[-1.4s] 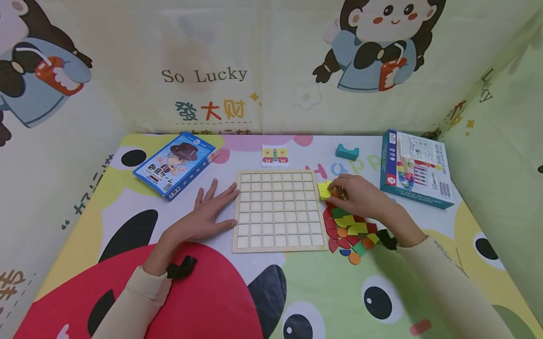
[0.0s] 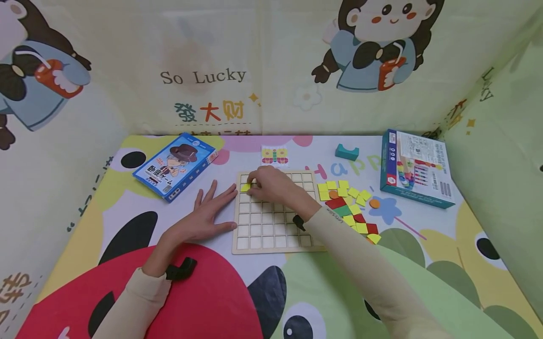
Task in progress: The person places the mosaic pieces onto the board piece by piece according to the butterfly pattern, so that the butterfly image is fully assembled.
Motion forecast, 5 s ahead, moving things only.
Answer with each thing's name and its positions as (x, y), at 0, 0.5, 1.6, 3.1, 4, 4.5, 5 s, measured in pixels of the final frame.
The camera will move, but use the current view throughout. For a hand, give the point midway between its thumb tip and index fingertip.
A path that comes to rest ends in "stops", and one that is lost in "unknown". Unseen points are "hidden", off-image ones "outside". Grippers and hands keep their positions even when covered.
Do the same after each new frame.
yellow square mosaic piece: (332, 186) (332, 186) hidden (315, 180) (257, 186) stops
right hand: (246, 190) (245, 190) (323, 182) (318, 184) (258, 188) (256, 190) (268, 188)

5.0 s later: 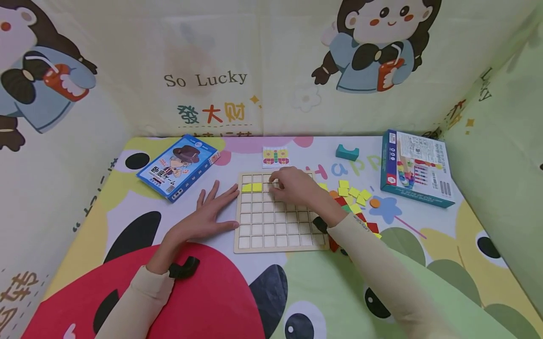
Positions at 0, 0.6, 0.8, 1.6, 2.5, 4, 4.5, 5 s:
yellow curved mosaic piece: (361, 201) hidden hidden (362, 199) (359, 198) (269, 185) stops
right hand: (269, 188) (338, 195) (353, 200) (360, 204) (360, 202) (266, 189) (266, 191) (297, 185)

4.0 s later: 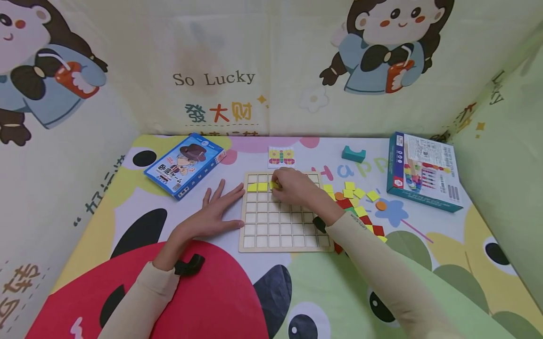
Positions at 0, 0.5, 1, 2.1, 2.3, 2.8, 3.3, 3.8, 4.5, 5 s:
orange round mosaic piece: (339, 196) (339, 196) hidden (339, 195) (338, 192) (337, 190) (317, 184) (286, 187) stops
right hand: (272, 189) (272, 191) (303, 186) (337, 196) (337, 194) (338, 194) (318, 189) (286, 191) stops

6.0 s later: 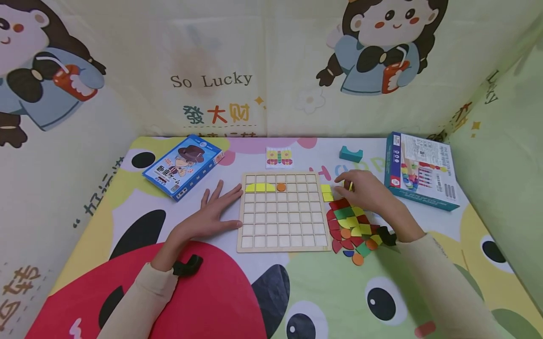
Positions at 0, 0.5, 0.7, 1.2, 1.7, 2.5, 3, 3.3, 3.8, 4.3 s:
yellow curved mosaic piece: hidden (352, 201) (352, 202) (351, 200) (348, 200) (345, 197) (344, 196) (342, 194) (351, 195) (346, 195)
right hand: (337, 189) (354, 202) (354, 204) (355, 205) (352, 205) (349, 202) (345, 200) (344, 200) (348, 202) (349, 200)

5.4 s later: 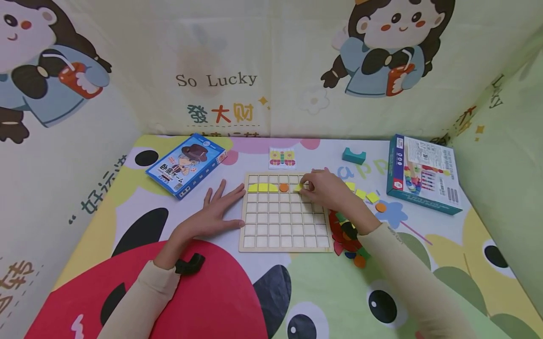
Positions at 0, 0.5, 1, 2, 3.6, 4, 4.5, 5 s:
yellow square mosaic piece: (350, 186) (350, 186) (350, 186) (349, 185) (303, 188) stops
right hand: (300, 191) (295, 192) (302, 189) (352, 190) (305, 191) (305, 192) (305, 191) (325, 185)

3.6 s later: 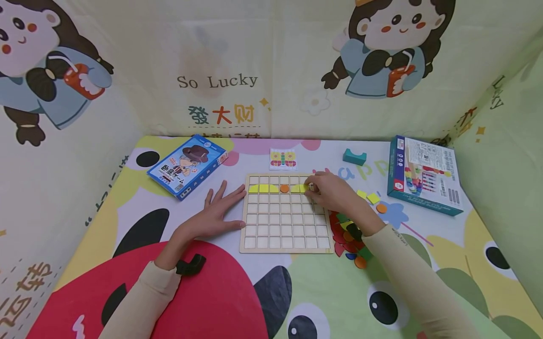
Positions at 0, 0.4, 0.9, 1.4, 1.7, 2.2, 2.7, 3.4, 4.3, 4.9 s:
yellow quarter-circle mosaic piece: (347, 226) (347, 226) (347, 226) (347, 226) (347, 226) (347, 226) (347, 227) (345, 225) (343, 211) (348, 200)
right hand: (305, 192) (306, 193) (306, 192) (326, 186) (343, 189) (351, 219) (351, 233) (349, 233) (345, 216) (351, 205)

